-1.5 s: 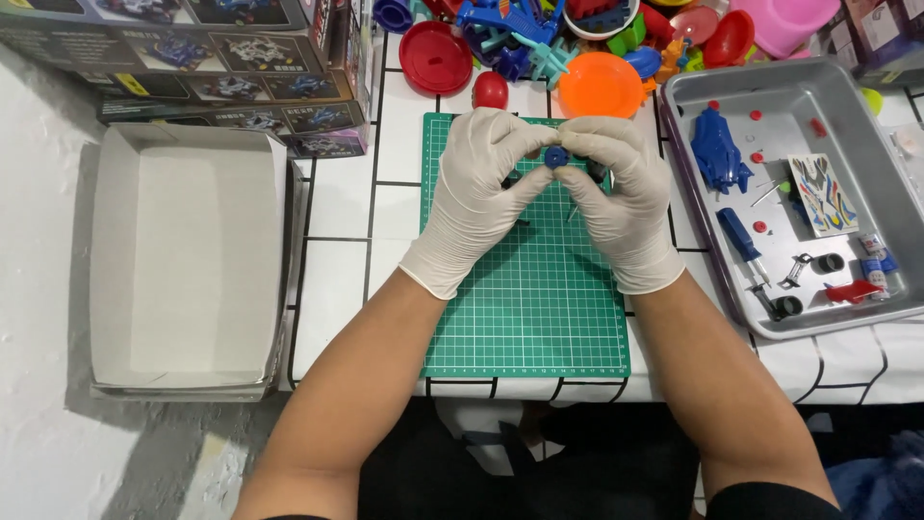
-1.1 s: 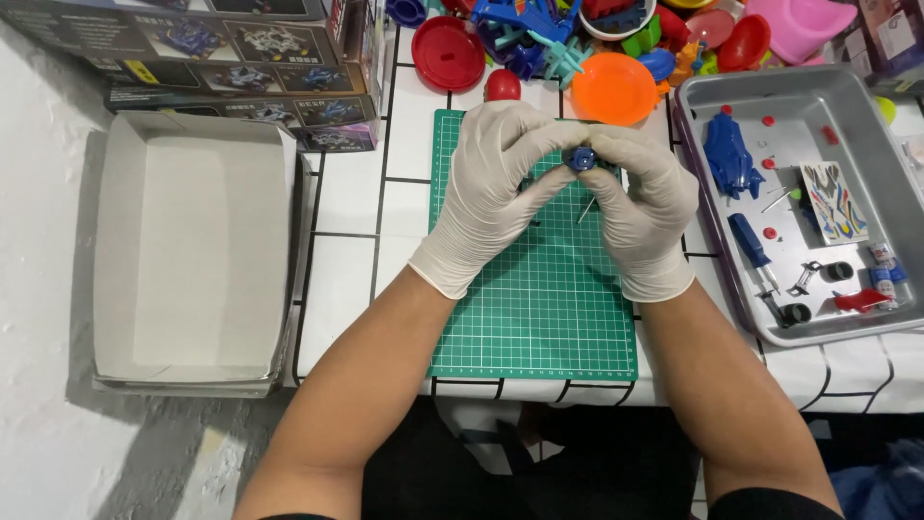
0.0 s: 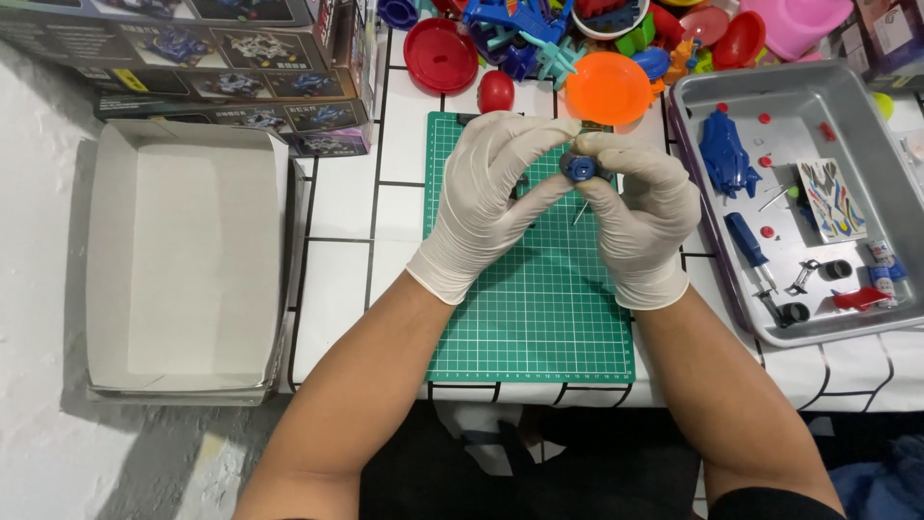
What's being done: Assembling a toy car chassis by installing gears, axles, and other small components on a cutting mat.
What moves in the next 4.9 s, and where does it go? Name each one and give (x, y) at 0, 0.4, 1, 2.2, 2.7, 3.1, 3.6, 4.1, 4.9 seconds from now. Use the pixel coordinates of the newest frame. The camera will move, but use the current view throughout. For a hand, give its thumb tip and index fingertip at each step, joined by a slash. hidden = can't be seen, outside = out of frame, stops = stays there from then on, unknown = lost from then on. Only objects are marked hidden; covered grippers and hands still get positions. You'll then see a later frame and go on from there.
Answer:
small silver motor with blue cap: (580, 168) (560, 144) (578, 136) (505, 182) (501, 189) (497, 192) stops
black toy car chassis: (520, 185) (520, 185) (520, 185) (492, 169) (487, 171) stops
left hand: (581, 175)/(570, 128) (578, 159)/(565, 136) (573, 149)/(571, 139) (482, 177)/(484, 163) stops
right hand: (571, 179)/(598, 154) (557, 165)/(582, 132) (569, 152)/(591, 120) (511, 198)/(496, 171) (511, 200)/(495, 179) (506, 202)/(492, 183) (509, 204)/(495, 184) stops

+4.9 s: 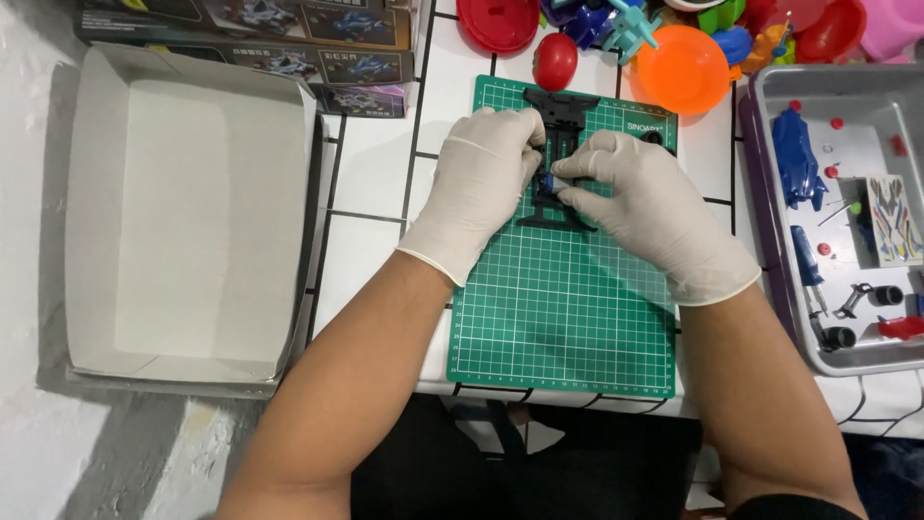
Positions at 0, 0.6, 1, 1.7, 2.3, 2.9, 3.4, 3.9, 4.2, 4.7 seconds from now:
small silver motor with blue cap: (553, 183) (552, 186) (552, 183) (579, 145) (598, 139) (603, 138) (606, 135) stops
black toy car chassis: (557, 156) (558, 158) (556, 159) (582, 107) (621, 92) (621, 90) (624, 89) (607, 89) stops
left hand: (530, 160)/(539, 149) (530, 159)/(537, 150) (531, 159)/(537, 148) (553, 116)/(560, 96) (581, 109)/(580, 52) (608, 140)/(605, 92) (607, 137)/(603, 91) (590, 94)/(606, 96) (583, 101)/(596, 105) (605, 104)/(610, 94)
right hand: (563, 196)/(556, 175) (560, 194)/(556, 180) (559, 189)/(549, 174) (624, 120)/(615, 101) (572, 155)/(584, 106) (574, 149)/(589, 113) (589, 145)/(604, 100) (617, 123)/(600, 119) stops

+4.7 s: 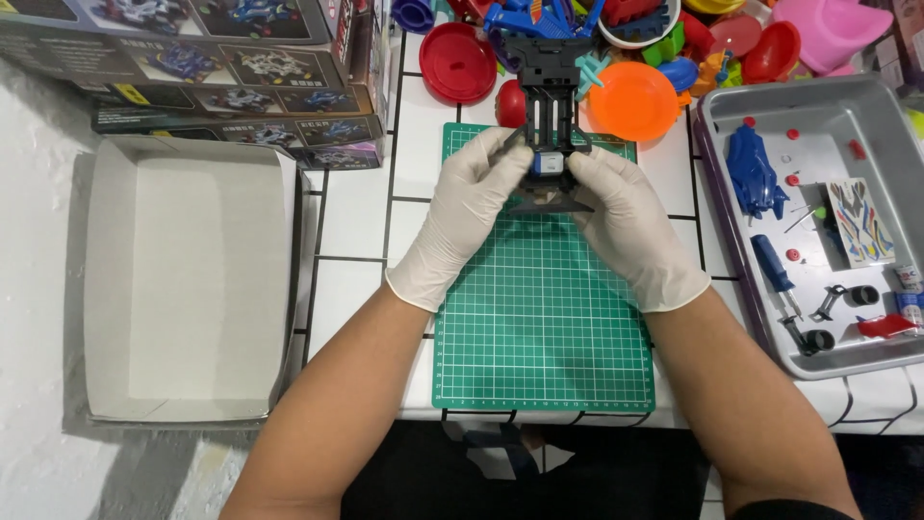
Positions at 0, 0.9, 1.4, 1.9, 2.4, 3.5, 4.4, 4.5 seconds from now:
small silver motor with blue cap: (549, 163) (542, 157) (546, 160) (550, 170) (549, 173) (560, 203) (540, 233) (536, 239)
black toy car chassis: (550, 126) (552, 115) (555, 117) (574, 133) (576, 133) (574, 164) (546, 203) (542, 208)
left hand: (545, 142)/(551, 133) (551, 161)/(540, 123) (551, 163)/(541, 123) (556, 174)/(552, 136) (554, 174)/(551, 139) (570, 202)/(562, 162) (564, 162)/(565, 166) (565, 157)/(578, 169)
right hand: (564, 155)/(550, 151) (553, 172)/(543, 143) (554, 173)/(546, 141) (563, 159)/(548, 150) (557, 166)/(546, 149) (588, 147)/(599, 86) (569, 181)/(563, 128) (566, 183)/(559, 131)

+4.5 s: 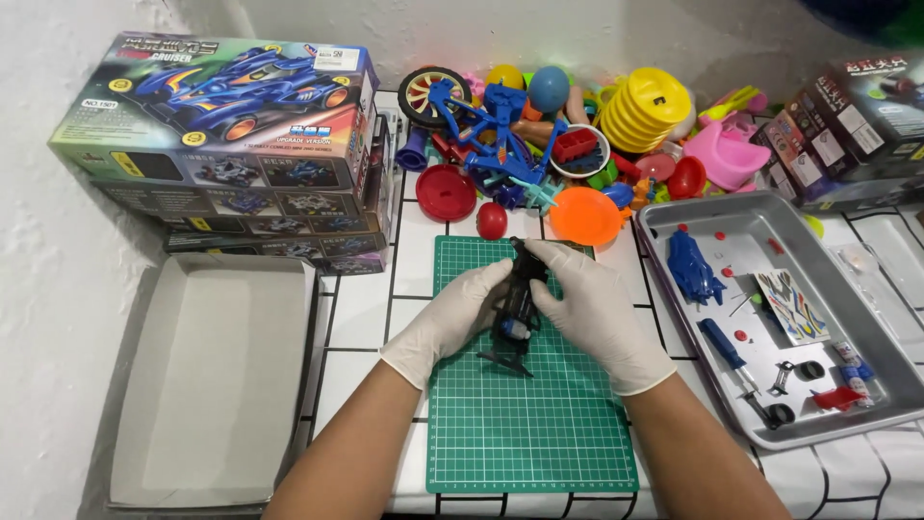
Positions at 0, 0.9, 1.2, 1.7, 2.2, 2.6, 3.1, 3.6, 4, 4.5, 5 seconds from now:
small silver motor with blue cap: (514, 329) (513, 317) (515, 315) (516, 313) (522, 317) (521, 314) (522, 315) (533, 326) (539, 326) (546, 327) (546, 327)
black toy car chassis: (517, 303) (517, 298) (517, 297) (516, 294) (516, 294) (515, 295) (517, 297) (515, 309) (531, 341) stops
colorful sticker sheet: (791, 308) (791, 308) (791, 308) (791, 308) (791, 308) (791, 308) (791, 308) (791, 308) (791, 308) (791, 308) (771, 279)
left hand: (528, 263)/(543, 272) (531, 274)/(543, 275) (530, 275)/(540, 273) (525, 275)/(534, 276) (550, 294)/(528, 275) (534, 280)/(485, 259) (531, 277)/(486, 256) (544, 324)/(494, 283) (624, 312)/(622, 299) (554, 248)/(559, 228) (572, 253)/(581, 236)
right hand: (536, 283)/(526, 243) (573, 245)/(556, 229) (591, 237)/(587, 244) (582, 238)/(579, 251) (598, 234)/(592, 240) (603, 240)/(599, 238) (582, 282)/(590, 274) (592, 237)/(589, 227) (576, 242)/(574, 232) (643, 258)/(645, 247) (768, 309)/(758, 306)

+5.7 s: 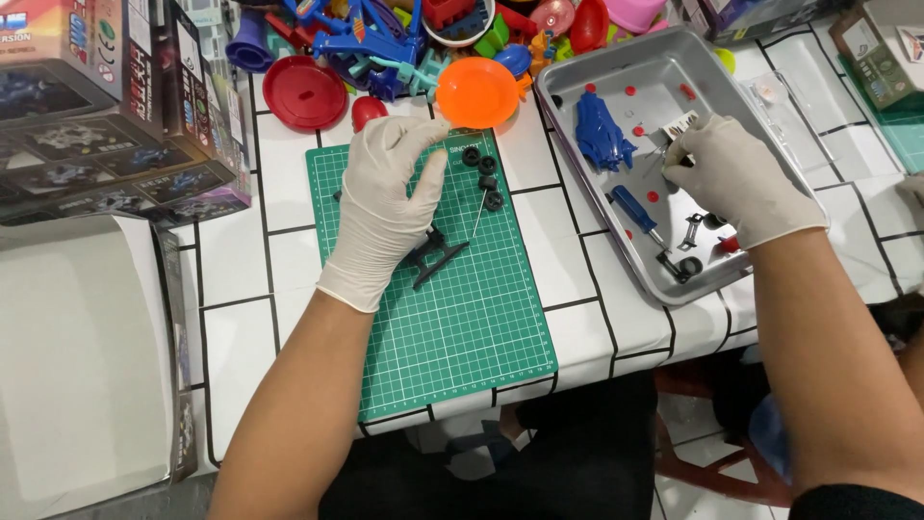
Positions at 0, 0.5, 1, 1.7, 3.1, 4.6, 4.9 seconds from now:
black wheel on metal axle: (487, 182) (487, 182) (487, 182) (487, 182) (478, 153) (491, 214) (484, 210)
colorful sticker sheet: (680, 129) (684, 132) (692, 140) (703, 150) stops
left hand: (437, 147)/(445, 129) (439, 152)/(449, 139) (440, 153)/(450, 143) (435, 160)/(435, 153) (384, 225)/(381, 245) (422, 198)/(422, 202) (389, 197)/(388, 199)
right hand: (677, 170)/(675, 182) (671, 183)/(670, 189) (644, 148)/(640, 138) (428, 168)/(427, 135) (481, 144)/(471, 109) (482, 227)/(487, 198) (480, 227)/(480, 195)

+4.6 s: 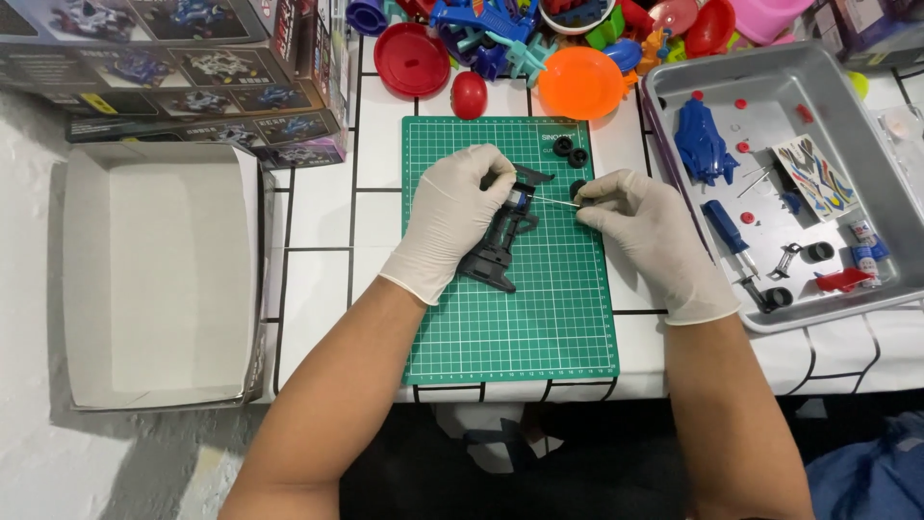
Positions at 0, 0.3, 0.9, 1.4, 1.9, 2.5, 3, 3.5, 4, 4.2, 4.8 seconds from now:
small silver motor with blue cap: (515, 198) (515, 198) (530, 182) (541, 177) (544, 187) (539, 181) (542, 178) (544, 178) (546, 175) (546, 177) (555, 171)
black toy car chassis: (504, 230) (504, 230) (520, 210) (537, 207) (533, 212) (527, 204) (531, 201) (532, 197) (533, 196) (531, 198) (541, 187)
black wheel on metal axle: (585, 205) (577, 201) (583, 181) (585, 172) (588, 177) (588, 175) (591, 172) (595, 175) (590, 165) (592, 167) (597, 160)
small green gear: hidden hidden (504, 154) (521, 163) (519, 166) (519, 162) (520, 159) hidden hidden hidden (530, 157)
left hand: (514, 179)/(513, 183) (480, 173)/(478, 175) (499, 158)/(500, 155) (519, 163)/(517, 159) (522, 171)/(518, 167) (526, 164)/(515, 162) (527, 163)/(510, 154) (526, 159)/(513, 137) (528, 166)/(518, 139) (528, 167)/(517, 141) (536, 164)/(526, 131)
right hand: (569, 218)/(578, 190) (565, 217)/(571, 186) (571, 187)/(579, 167) (578, 176)/(591, 157) (579, 183)/(598, 163) (581, 178)/(596, 160) (582, 177)/(596, 159) (590, 179)/(603, 162) (587, 177)/(594, 149) (588, 174)/(595, 147) (595, 170)/(606, 138)

